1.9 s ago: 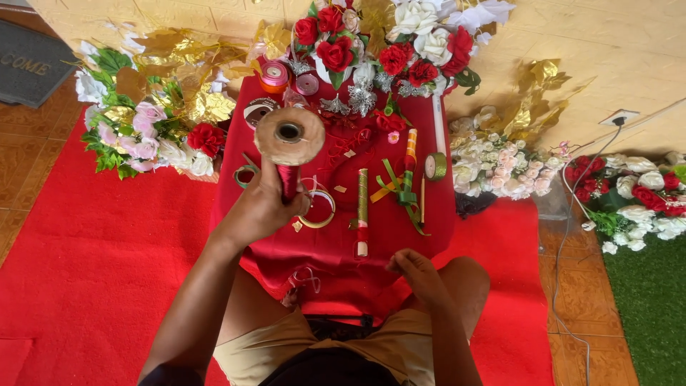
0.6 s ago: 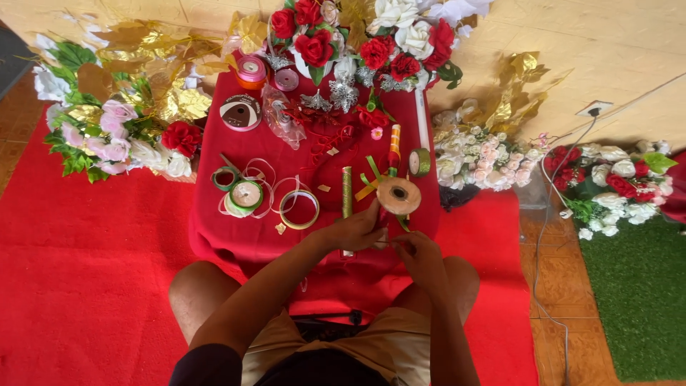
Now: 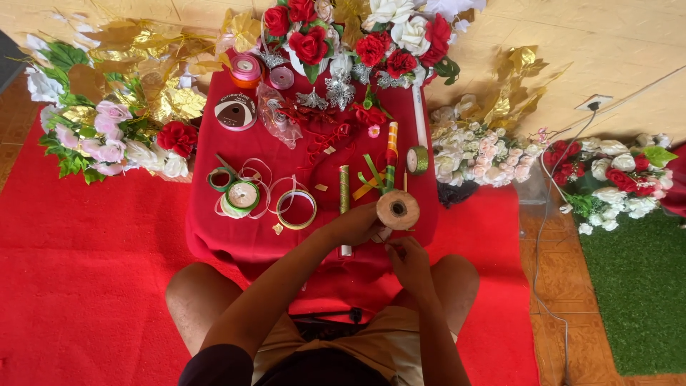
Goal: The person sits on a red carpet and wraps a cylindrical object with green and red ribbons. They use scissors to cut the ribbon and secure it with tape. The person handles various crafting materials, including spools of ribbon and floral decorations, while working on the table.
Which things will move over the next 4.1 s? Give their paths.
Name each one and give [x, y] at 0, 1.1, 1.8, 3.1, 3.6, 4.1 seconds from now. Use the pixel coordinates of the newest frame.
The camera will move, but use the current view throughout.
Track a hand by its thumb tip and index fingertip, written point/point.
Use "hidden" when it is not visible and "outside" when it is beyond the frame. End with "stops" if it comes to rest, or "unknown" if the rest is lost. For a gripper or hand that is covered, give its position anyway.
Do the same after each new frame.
slim tan and black craft cutter: [405, 181] [405, 181] [410, 189] [401, 251] stops
left hand: [382, 227]/[393, 213] [380, 253]/[380, 250] [378, 254]/[377, 251] [379, 252]/[375, 244] [374, 250]/[377, 241] [388, 234]/[380, 214]
right hand: [389, 244]/[389, 242] [405, 248]/[407, 241] [408, 203]/[416, 199] [409, 260]/[402, 249] stops

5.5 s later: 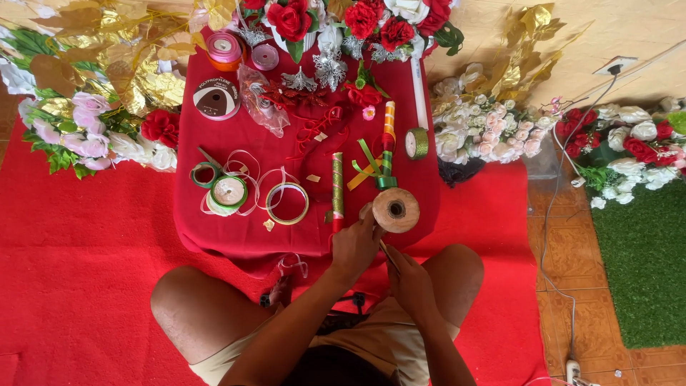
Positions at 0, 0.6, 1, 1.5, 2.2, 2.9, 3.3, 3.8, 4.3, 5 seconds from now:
large cardboard spool of red ribbon: [389, 214] [388, 214] [389, 217] [369, 223] [385, 217] [386, 215] [386, 214] [387, 215] [387, 214] [386, 207]
slim tan and black craft cutter: [390, 258] [387, 258] [387, 258] [386, 259] [386, 260] [382, 256] [384, 259] [380, 256] [378, 257] [424, 268]
left hand: [383, 227]/[375, 212] [380, 226]/[373, 205] [380, 228]/[372, 206] [372, 234]/[368, 234] [376, 229]/[371, 222] [377, 224]/[372, 210] [381, 223]/[373, 212] [378, 225]/[373, 218] [377, 225]/[373, 216] [382, 218]/[369, 222]
right hand: [390, 261]/[386, 247] [388, 266]/[383, 244] [389, 266]/[383, 244] [387, 263]/[382, 247] [382, 259]/[378, 243] [381, 261]/[375, 245] [384, 268]/[384, 269] [377, 254]/[374, 259] [375, 255]/[372, 262] [419, 278]/[418, 272]

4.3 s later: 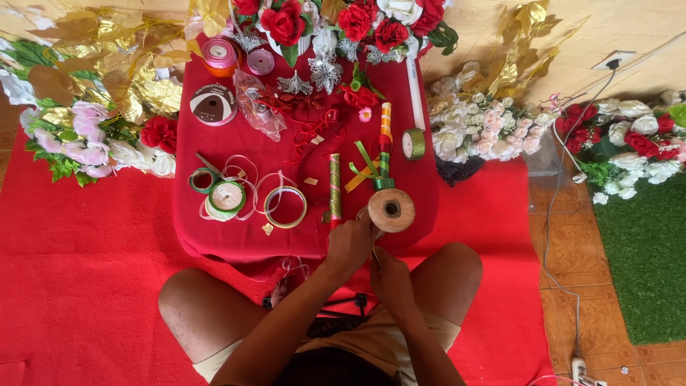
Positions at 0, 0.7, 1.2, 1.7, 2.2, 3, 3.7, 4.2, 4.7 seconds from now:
large cardboard spool of red ribbon: [386, 216] [385, 209] [241, 135] [217, 114] [219, 119] stops
slim tan and black craft cutter: [377, 259] [424, 269] [445, 267] [440, 270] [417, 203] [415, 193] stops
cut strip of red ribbon: hidden hidden hidden hidden hidden [316, 295] [324, 276] [328, 264] [314, 263]
left hand: [376, 227]/[372, 218] [380, 220]/[367, 225] [252, 143]/[255, 152] [235, 126]/[222, 123] [245, 244]/[235, 223] [315, 301]/[311, 295] [316, 236]/[309, 226] [308, 269]/[307, 262] [296, 274]/[295, 268]
right hand: [375, 256]/[372, 264] [420, 279]/[418, 273] [440, 269]/[437, 264] [437, 271]/[433, 265] [415, 210]/[419, 202] [329, 301]/[321, 291] [383, 278]/[379, 277] [340, 256]/[353, 252] [322, 248]/[345, 243]

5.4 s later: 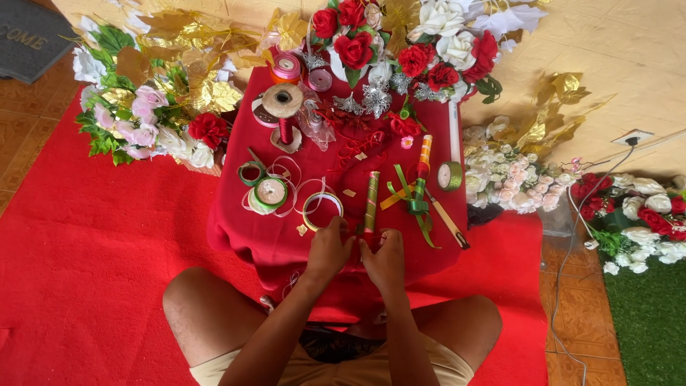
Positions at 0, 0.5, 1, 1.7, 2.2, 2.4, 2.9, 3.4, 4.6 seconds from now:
tube wrapped in green and red ribbon: [370, 214] [370, 214] [371, 213] [382, 238] [347, 261] [324, 258] [244, 256] [290, 260] [325, 269]
cut strip of red ribbon: [359, 237] [360, 231] [356, 219] hidden hidden hidden hidden hidden hidden
left hand: [353, 241]/[346, 229] [354, 234]/[351, 224] [363, 240]/[361, 227] [348, 255]/[350, 251] [362, 292]/[367, 269] [343, 284]/[342, 266] [265, 271]/[260, 255] [312, 279]/[305, 263] [341, 278]/[346, 273]
right hand: [364, 241]/[380, 241] [365, 234]/[377, 236] [375, 239]/[385, 248] [399, 273]/[419, 287] [375, 297]/[400, 303] [364, 295]/[386, 293] [381, 114]/[393, 116] [353, 246]/[344, 241] [366, 276]/[368, 280]

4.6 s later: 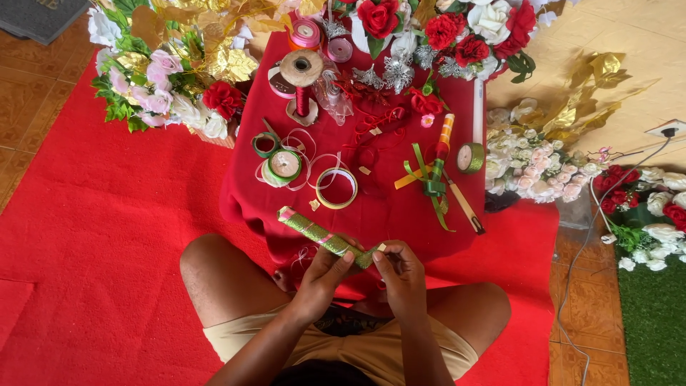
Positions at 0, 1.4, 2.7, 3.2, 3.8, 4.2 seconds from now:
left hand: [351, 254]/[357, 249] [349, 256]/[352, 238] [365, 268]/[350, 227] [365, 263]/[352, 232] [366, 260]/[354, 234] [368, 264]/[357, 236]
right hand: [377, 254]/[378, 258] [370, 262]/[375, 261] [371, 270]/[383, 261] [371, 272]/[376, 255] [375, 266]/[373, 263] [375, 265]/[375, 265]

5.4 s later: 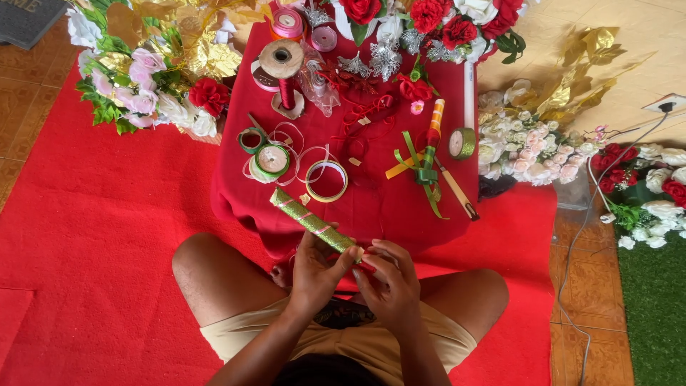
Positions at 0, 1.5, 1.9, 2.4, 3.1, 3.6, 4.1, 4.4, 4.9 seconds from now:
tube wrapped in green and red ribbon: [326, 233] [320, 225] [320, 223] [340, 219] [331, 233] [331, 250] [329, 245] stops
left hand: [356, 252]/[340, 226] [348, 241]/[335, 213] [354, 242]/[336, 211] [333, 238]/[326, 209] [344, 252]/[347, 228] [351, 251]/[363, 255] [349, 245]/[361, 239] [348, 242]/[363, 234] [351, 237]/[357, 225]
right hand: [358, 269]/[365, 256] [359, 250]/[363, 235] [360, 252]/[364, 237] [367, 254]/[373, 237] [363, 264]/[359, 249] [367, 271]/[372, 246] [388, 249]/[388, 247] [392, 243]/[389, 240] [386, 240]/[406, 227]

